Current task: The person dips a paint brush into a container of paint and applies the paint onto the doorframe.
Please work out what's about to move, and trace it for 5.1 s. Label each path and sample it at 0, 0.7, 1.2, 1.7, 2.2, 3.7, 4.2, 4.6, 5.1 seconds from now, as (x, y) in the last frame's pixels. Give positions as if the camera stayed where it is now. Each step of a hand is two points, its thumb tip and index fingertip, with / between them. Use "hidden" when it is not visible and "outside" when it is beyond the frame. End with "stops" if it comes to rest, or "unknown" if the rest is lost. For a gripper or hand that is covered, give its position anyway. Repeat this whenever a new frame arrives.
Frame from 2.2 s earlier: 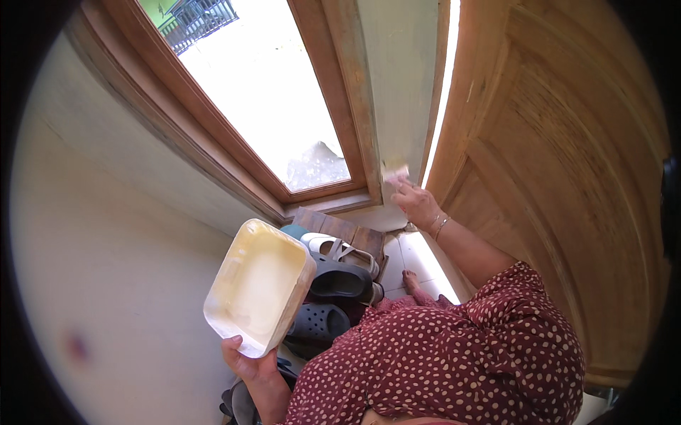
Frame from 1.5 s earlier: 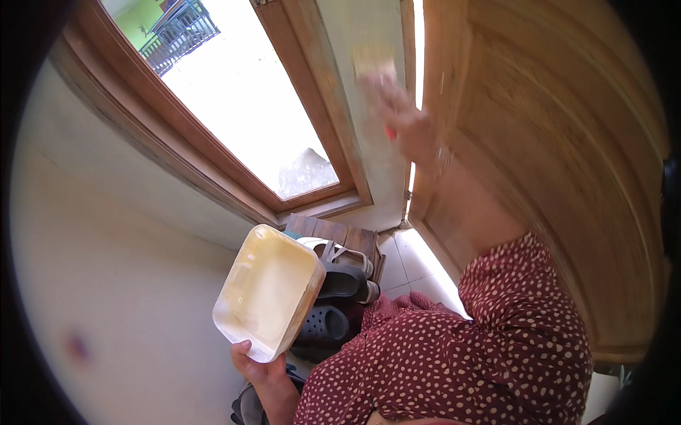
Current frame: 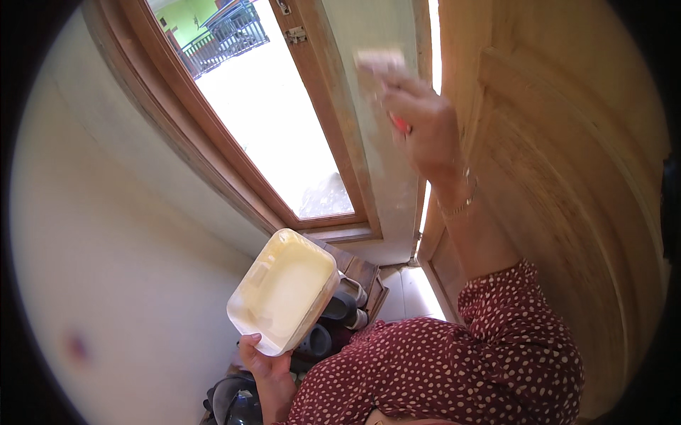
rectangular plastic paint container: (283, 291) (281, 303) (287, 303) (287, 307) (287, 304) (274, 328) (273, 331) (272, 333) (265, 322)
paint brush with red handle: (385, 76) (410, 169) (406, 47) (416, 155) (404, 118) (416, 164) outside (421, 177) (401, 170)
left hand: (256, 335)/(258, 302) (255, 349)/(256, 313) (261, 349)/(261, 312) (261, 356)/(262, 318) (262, 349)/(261, 314) (254, 376)/(254, 332) unknown
right hand: (393, 108)/(387, 110) (410, 179)/(403, 178) (414, 86)/(401, 59) (406, 160)/(399, 163) (409, 146)/(398, 140) (431, 170)/(423, 170) outside (434, 173)/(432, 175) unknown

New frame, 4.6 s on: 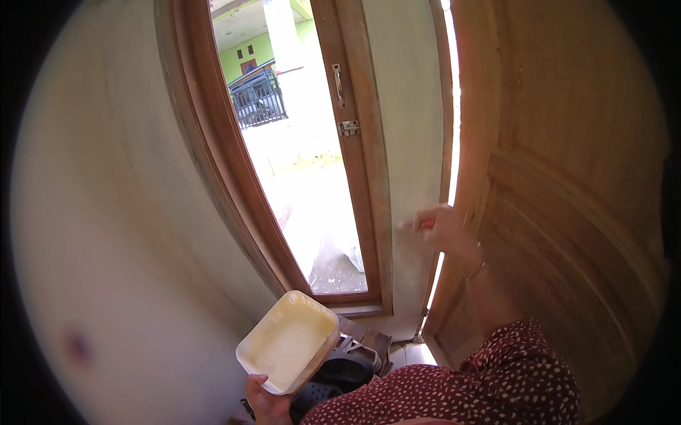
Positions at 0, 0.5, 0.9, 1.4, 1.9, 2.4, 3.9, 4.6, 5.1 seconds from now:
rectangular plastic paint container: (287, 341) (284, 330) (267, 340) (281, 340) (295, 345) (302, 327) (358, 317) (355, 312) (357, 309)
paint brush with red handle: (413, 225) (399, 220) (387, 216) (380, 5) (420, 253) (399, 122) (422, 283) (439, 214) (428, 259)
left hand: (262, 376)/(267, 345) (257, 367)/(265, 336) (243, 372)/(250, 341) (258, 374)/(265, 344) (270, 378)/(274, 350) (276, 356)/(279, 334) (343, 332)/(334, 321) (340, 327)/(333, 316) (342, 324)/(336, 311)
right hand: (422, 223)/(420, 224) outside (394, 220)/(389, 220) (390, 17)/(382, 13) (417, 264)/(412, 255) (412, 136)/(401, 131) (421, 294)/(419, 293) (439, 230)/(437, 225) (426, 267)/(425, 263)

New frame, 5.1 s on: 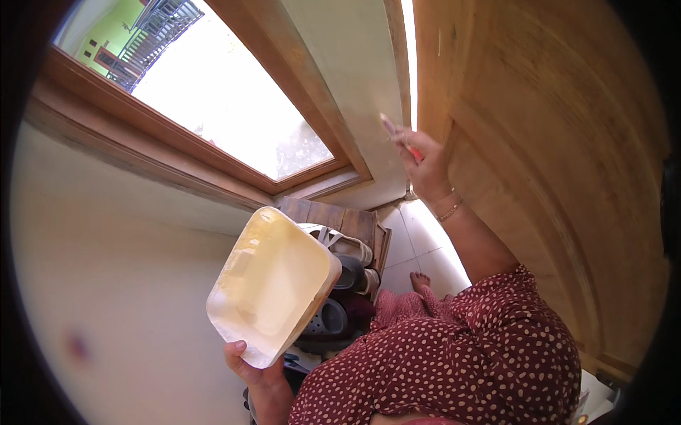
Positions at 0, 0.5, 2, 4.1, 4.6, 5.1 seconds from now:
rectangular plastic paint container: (272, 285) (254, 281) (302, 262) (293, 267) (284, 265) (245, 275)
paint brush with red handle: (397, 135) (387, 168) (325, 212) (356, 227) (371, 191) (401, 163)
left hand: (240, 343)/(241, 298) (221, 344)/(220, 296) (268, 299)/(278, 262) (262, 310)/(265, 275) (252, 315)/(252, 278) (219, 336)/(212, 292)
right hand: (398, 151)/(393, 144) (391, 179)/(385, 173) (326, 157)/(331, 168) (399, 229)/(384, 220) (397, 212)/(384, 199) (400, 172)/(401, 172)

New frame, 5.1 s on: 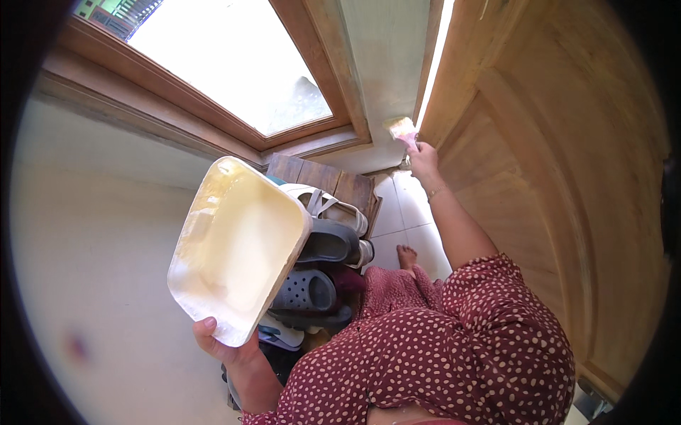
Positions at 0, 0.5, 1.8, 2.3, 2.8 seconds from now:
rectangular plastic paint container: (238, 250) (225, 239) (187, 232) (185, 254) (181, 244)
paint brush with red handle: (408, 137) (444, 39) (407, 100) (404, 22) (391, 130)
left hand: (209, 320)/(201, 269) (193, 313)/(190, 261) (153, 296)/(160, 259) (161, 326)/(159, 281) (153, 306)/(155, 271)
right hand: (407, 146)/(407, 147) (452, 72)/(452, 56) (407, 120)/(404, 97) (412, 59)/(401, 31) (395, 141)/(387, 131)

